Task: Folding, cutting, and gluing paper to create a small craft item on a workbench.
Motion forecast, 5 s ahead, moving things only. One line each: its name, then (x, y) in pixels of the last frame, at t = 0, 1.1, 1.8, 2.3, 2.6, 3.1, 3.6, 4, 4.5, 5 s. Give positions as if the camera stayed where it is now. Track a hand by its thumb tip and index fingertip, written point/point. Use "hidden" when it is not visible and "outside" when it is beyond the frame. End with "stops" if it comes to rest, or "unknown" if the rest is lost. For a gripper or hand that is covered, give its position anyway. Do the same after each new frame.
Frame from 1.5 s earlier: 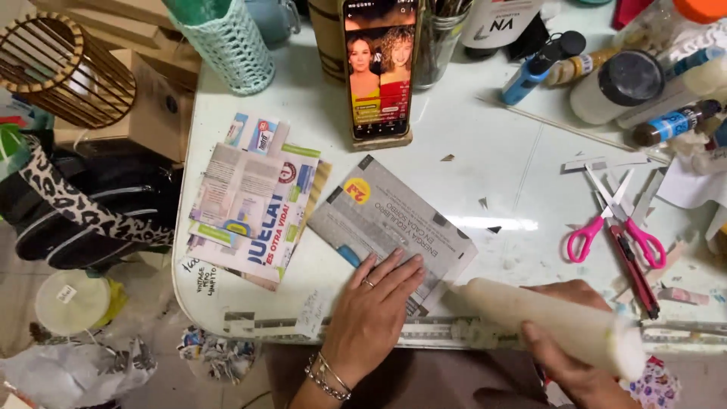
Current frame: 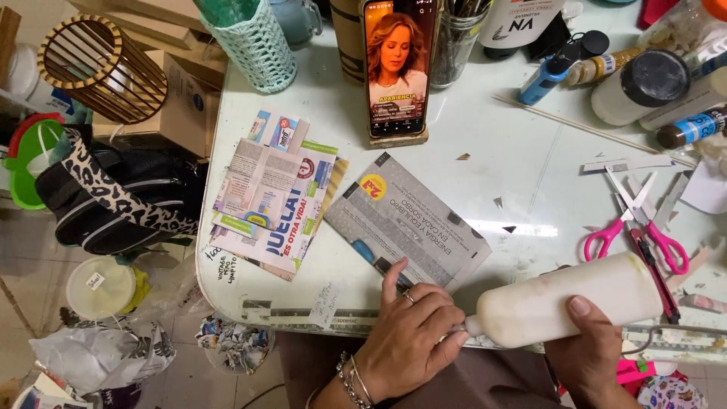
white glue bottle: (566, 300) (597, 362) (548, 378) (552, 378) (579, 335) (591, 297) (576, 333) (540, 351) (570, 336) (570, 328)
left hand: (468, 331)/(459, 325) (417, 292)/(417, 277) (406, 289)/(415, 279) (405, 288)/(414, 278) (405, 289)/(415, 279) stops
right hand: (577, 303)/(571, 274) (578, 354)/(578, 325) (536, 370)/(526, 340) (532, 401)/(529, 357) (556, 322)/(599, 302) (570, 316)/(579, 270) (555, 329)/(586, 303) (522, 359)/(536, 316) (546, 337)/(568, 307) (554, 332)/(549, 301)

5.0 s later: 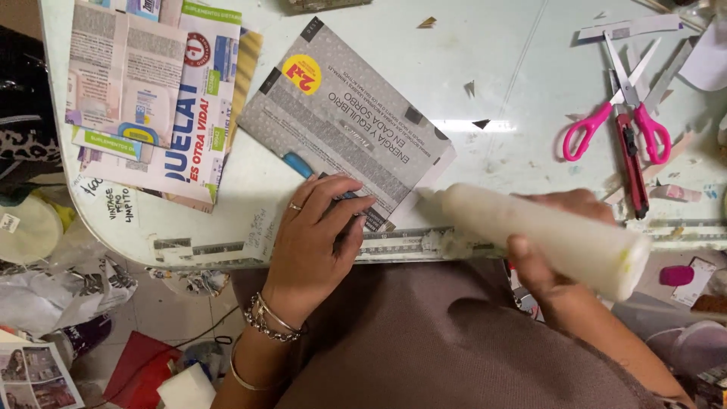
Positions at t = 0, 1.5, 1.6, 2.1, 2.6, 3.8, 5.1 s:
white glue bottle: (543, 237) (597, 108) stops
left hand: (360, 215)/(372, 199) (401, 216)/(383, 195) (397, 214)/(384, 198) (383, 212)/(381, 191) (392, 222)/(387, 187) (396, 247)/(388, 224) (389, 250)/(374, 232)
right hand: (524, 242)/(520, 207) (507, 189)/(501, 179) (454, 236)/(448, 219) (408, 248)/(391, 215) (403, 238)/(390, 207) (429, 198)/(432, 153) (442, 179)/(451, 120)

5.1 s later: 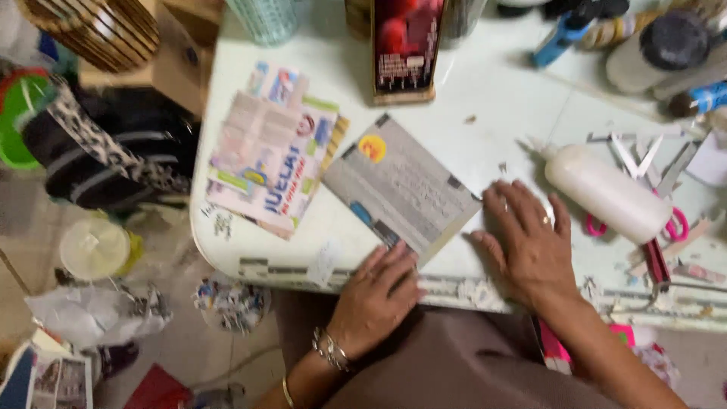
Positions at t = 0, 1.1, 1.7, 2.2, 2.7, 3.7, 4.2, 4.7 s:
white glue bottle: (607, 192) (607, 192) (607, 192) (607, 192) (607, 192) (607, 192) (586, 173) (519, 225)
grey folded newspaper sheet with yellow 2x1 logo: (402, 190) (396, 183) (403, 192) (397, 193) (417, 225) (418, 199) (403, 191) (403, 191)
left hand: (427, 291)/(415, 274) (426, 292)/(419, 270) (429, 294)/(419, 274) (432, 302)/(418, 277) (424, 314)/(427, 315) unknown
right hand: (476, 236)/(485, 191) (479, 232)/(468, 202) (443, 275)/(431, 239) (467, 236)/(464, 195) (436, 317)/(422, 295) (431, 295)/(421, 274) (563, 203)/(613, 157) (505, 259)/(529, 195)

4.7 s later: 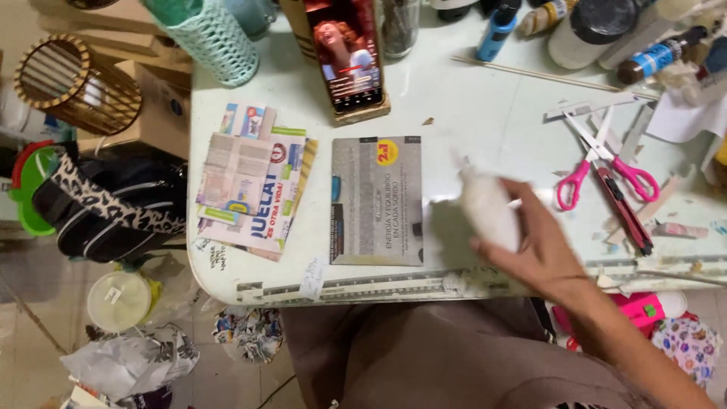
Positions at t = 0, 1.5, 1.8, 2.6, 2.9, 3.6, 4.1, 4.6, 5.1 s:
white glue bottle: (488, 214) (460, 294) (437, 307) (441, 306) (442, 309) stops
long pinkish paper strip: (652, 207) (652, 207) (652, 207) (635, 226) (599, 198) (422, 241) (436, 240) (432, 247) (441, 244)
right hand: (478, 248)/(494, 184) (471, 324)/(438, 250) (483, 312)/(469, 306) (643, 209)/(656, 206) (611, 187)/(619, 189) (447, 235)/(440, 226) (445, 237)/(441, 239) (443, 229)/(450, 244) (448, 232)/(451, 244)

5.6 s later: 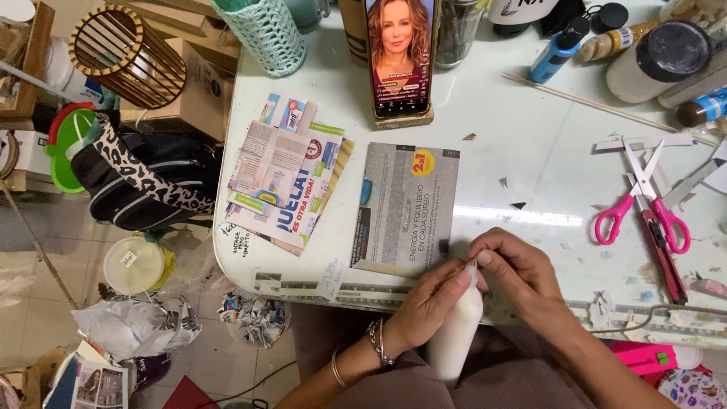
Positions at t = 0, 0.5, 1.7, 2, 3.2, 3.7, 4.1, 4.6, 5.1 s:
white glue bottle: (456, 327) (455, 329) (467, 296) (465, 305) (497, 308) (551, 231) (559, 228) stops
grey folded newspaper sheet with yellow 2x1 logo: (406, 209) (406, 209) (406, 209) (406, 209) (406, 209) (406, 209) (406, 209) (409, 214) (398, 237)
long pinkish paper strip: (470, 262) (473, 263) (491, 288) (493, 294) hidden hidden (607, 217) hidden hidden
left hand: (466, 274)/(482, 290) (461, 280)/(479, 295) (421, 242)/(425, 240) (428, 254)/(428, 249) (422, 276)/(425, 278) (378, 202)/(394, 227) (335, 76)/(332, 91) (334, 89)/(328, 61) (362, 84)/(369, 71)
right hand: (480, 255)/(470, 261) (475, 258)/(466, 265) (508, 284)/(498, 297) (505, 279)/(499, 284) (516, 264)/(516, 268) (597, 208)/(602, 213) (639, 212)/(643, 214) (439, 252)/(432, 246) (423, 278)/(417, 271)

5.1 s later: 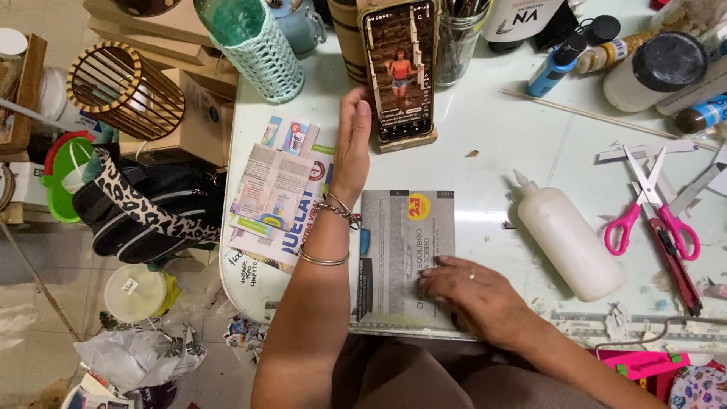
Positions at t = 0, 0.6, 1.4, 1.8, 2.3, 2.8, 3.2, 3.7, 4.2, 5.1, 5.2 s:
white glue bottle: (569, 242) (569, 242) (569, 242) (569, 242) (569, 242) (569, 242) (569, 242) (569, 242) (569, 242) (584, 174) (593, 187)
grey folded newspaper sheet with yellow 2x1 logo: (406, 257) (421, 262) stops
white and grey paper strip: (644, 150) (644, 150) (644, 150) (644, 150) (644, 150) (618, 152) (685, 147) (670, 316) hidden hidden hidden
left hand: (361, 107)/(367, 92) (369, 113)/(361, 90) (391, 119)/(385, 97) (352, 108)/(344, 94) (348, 107)/(341, 97) (329, 104)/(322, 96) (325, 100)/(319, 96) (313, 135)/(320, 142) (493, 228)/(498, 210) (500, 247)/(499, 239) (493, 237)/(489, 232)
right hand: (434, 299)/(428, 291) (518, 275)/(513, 267) (723, 296)/outside (683, 214)/(709, 185) (693, 205)/(697, 201) (644, 151)/(654, 143) (697, 164)/(700, 146) (630, 328)/(659, 297) (603, 305)/(607, 304) (563, 210)/(558, 207) (537, 208)/(534, 193)

